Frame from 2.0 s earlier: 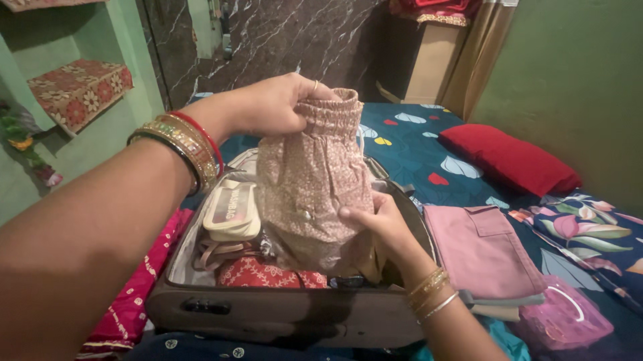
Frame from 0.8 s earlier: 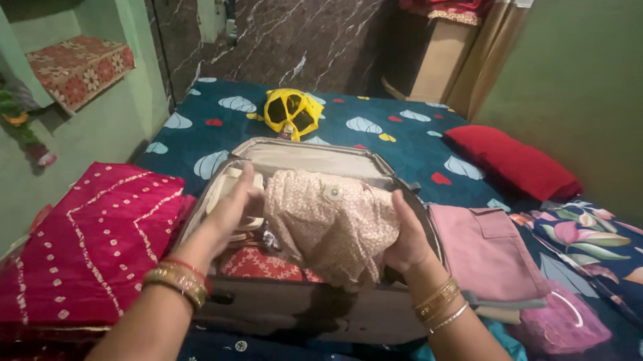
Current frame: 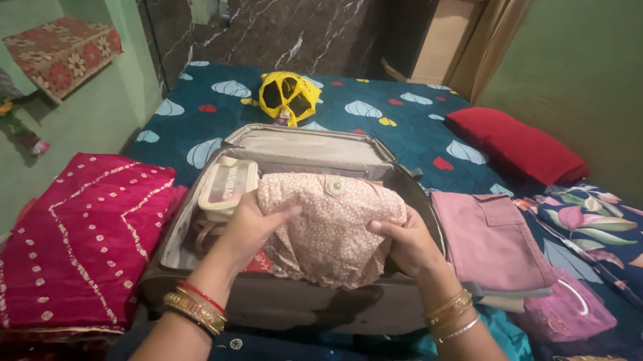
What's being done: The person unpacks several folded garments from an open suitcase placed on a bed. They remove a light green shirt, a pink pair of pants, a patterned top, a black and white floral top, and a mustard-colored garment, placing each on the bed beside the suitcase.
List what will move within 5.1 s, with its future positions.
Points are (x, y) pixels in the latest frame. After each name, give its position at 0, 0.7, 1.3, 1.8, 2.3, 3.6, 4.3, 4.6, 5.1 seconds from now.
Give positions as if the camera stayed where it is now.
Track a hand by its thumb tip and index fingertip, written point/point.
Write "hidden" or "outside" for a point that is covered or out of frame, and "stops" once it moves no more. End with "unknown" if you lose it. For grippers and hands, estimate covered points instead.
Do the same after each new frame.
peach patterned shorts: (332, 227) (388, 203) (458, 216) (500, 179) (468, 192) (471, 212) stops
left hand: (298, 211)/(300, 191) (347, 179)/(341, 148) (442, 212)/(433, 179) (482, 184)/(453, 155) (460, 210)/(457, 184) (460, 212)/(455, 199) (419, 253)/(417, 218) (331, 235)/(324, 221) (268, 232)/(267, 214)
right hand: (374, 225)/(367, 198) (437, 195)/(444, 162) (485, 229)/(489, 208) (523, 181)/(554, 164) (488, 212)/(511, 188) (459, 208)/(463, 189) (441, 205)/(457, 184) (366, 238)/(369, 228) (348, 248)/(351, 240)

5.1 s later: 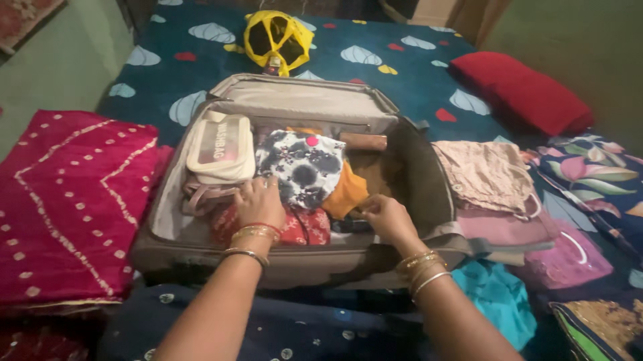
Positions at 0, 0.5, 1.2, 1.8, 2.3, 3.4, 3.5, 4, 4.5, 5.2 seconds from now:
black and white floral shorts: (299, 168) (299, 168) (321, 177) (364, 134) (354, 162) (366, 165) (361, 168) (353, 185) (369, 187) (361, 179)
left hand: (274, 199)/(272, 178) (266, 194)/(258, 176) (279, 205)/(263, 196) (286, 206)/(276, 169) (248, 144)/(238, 142) (298, 159)/(293, 144) (312, 149)/(301, 134) (358, 191)/(344, 135) (314, 155)/(341, 140) (304, 159)/(303, 137)
right hand: (362, 214)/(364, 205) (303, 214)/(299, 204) (360, 176)/(360, 180) (392, 103)/(381, 92) (457, 84)/(457, 83) (467, 121)/(471, 91) (454, 137)/(486, 79) (396, 152)/(394, 134) (460, 147)/(410, 113) (447, 149)/(441, 123)

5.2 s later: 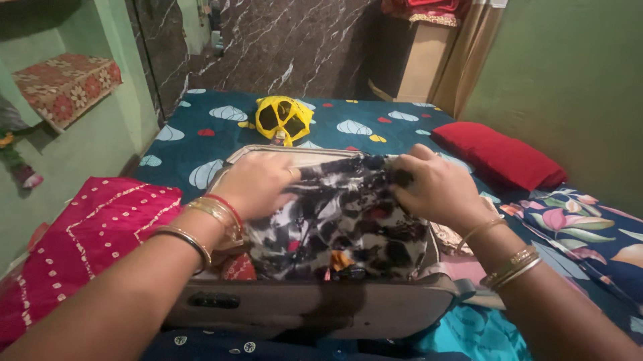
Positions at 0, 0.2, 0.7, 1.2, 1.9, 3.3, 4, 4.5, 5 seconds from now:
black and white floral shorts: (342, 218) (330, 222) (340, 220) (357, 219) (341, 220) (340, 221) (333, 225) (326, 236) (327, 224)
left hand: (295, 202)/(294, 185) (297, 197)/(289, 180) (295, 202)/(310, 174) (307, 194)/(338, 183) (355, 186)/(383, 159) (252, 179)/(281, 192) (294, 201)/(279, 183) (290, 208)/(297, 197) (291, 214)/(276, 173)
right hand: (401, 190)/(395, 172) (390, 189)/(399, 175) (389, 181)/(407, 176) (403, 180)/(398, 134) (355, 153)/(347, 143) (391, 201)/(379, 198) (375, 224)/(365, 205) (367, 228)/(357, 206) (375, 206)/(371, 186)

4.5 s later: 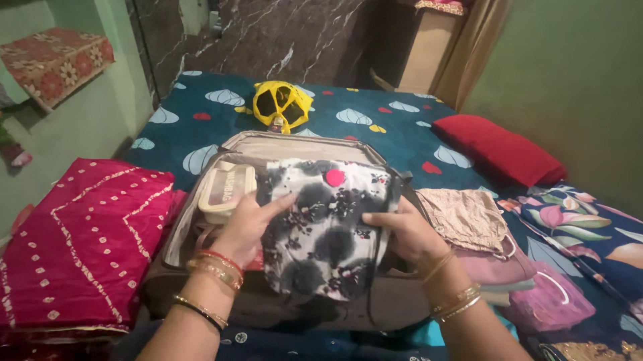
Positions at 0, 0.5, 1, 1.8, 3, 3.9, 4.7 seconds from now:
black and white floral shorts: (327, 227) (328, 214) (322, 205) (357, 204) (485, 218) (474, 226) (474, 226)
left hand: (292, 197)/(298, 186) (293, 202)/(278, 160) (300, 197)/(294, 166) (335, 209)/(325, 181) (469, 239)/(464, 201) (470, 229)/(470, 196) (473, 240)/(459, 195)
right hand: (369, 219)/(359, 197) (378, 197)/(375, 176) (375, 220)/(370, 192) (423, 239)/(365, 218) (484, 253)/(482, 255) (467, 204)/(478, 184) (467, 211)/(482, 193)

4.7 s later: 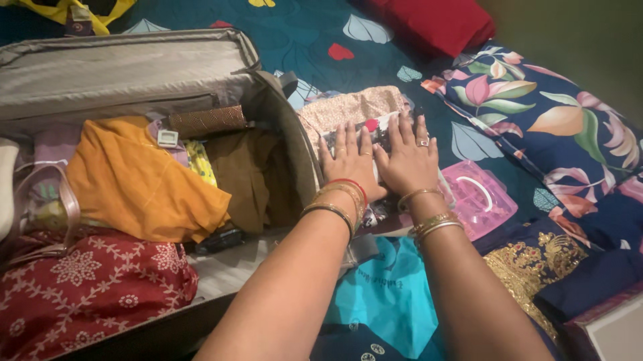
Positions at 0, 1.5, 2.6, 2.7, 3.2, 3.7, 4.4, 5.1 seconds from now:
mustard orange garment: (141, 183) (141, 183) (141, 183) (141, 183) (141, 183) (141, 183) (140, 200) (2, 277)
left hand: (384, 192)/(363, 126) (344, 238)/(349, 185) (34, 340)/outside (36, 339)/outside (91, 326)/(62, 258) (98, 327)/(68, 256) (105, 327)/(80, 259) (58, 319)/outside
right hand: (375, 148)/(395, 116) (389, 157)/(394, 136) (190, 273)/(199, 240) (190, 273)/(199, 240) (206, 253)/(204, 235) (227, 210)/(226, 182) (198, 228)/(214, 209) (33, 231)/(31, 204)

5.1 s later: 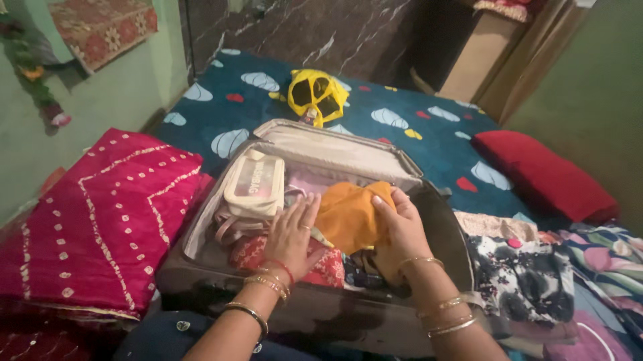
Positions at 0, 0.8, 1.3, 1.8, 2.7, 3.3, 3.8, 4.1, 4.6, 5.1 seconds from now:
mustard orange garment: (354, 214) (363, 181) (366, 192) (357, 245) (411, 276) (553, 331) outside outside outside outside
left hand: (324, 252)/(315, 195) (346, 259)/(316, 202) (330, 260)/(336, 245) (323, 265)/(359, 269) (397, 260)/(411, 260) (528, 319)/(525, 293) outside/(555, 328) outside/(528, 300) outside/(539, 345) outside/(517, 347)
right hand: (377, 199)/(373, 188) (424, 140)/(414, 114) (455, 123)/(445, 95) (398, 164)/(386, 154) (469, 281)/(428, 269) (584, 350)/(573, 321) outside outside outside outside/(540, 355)

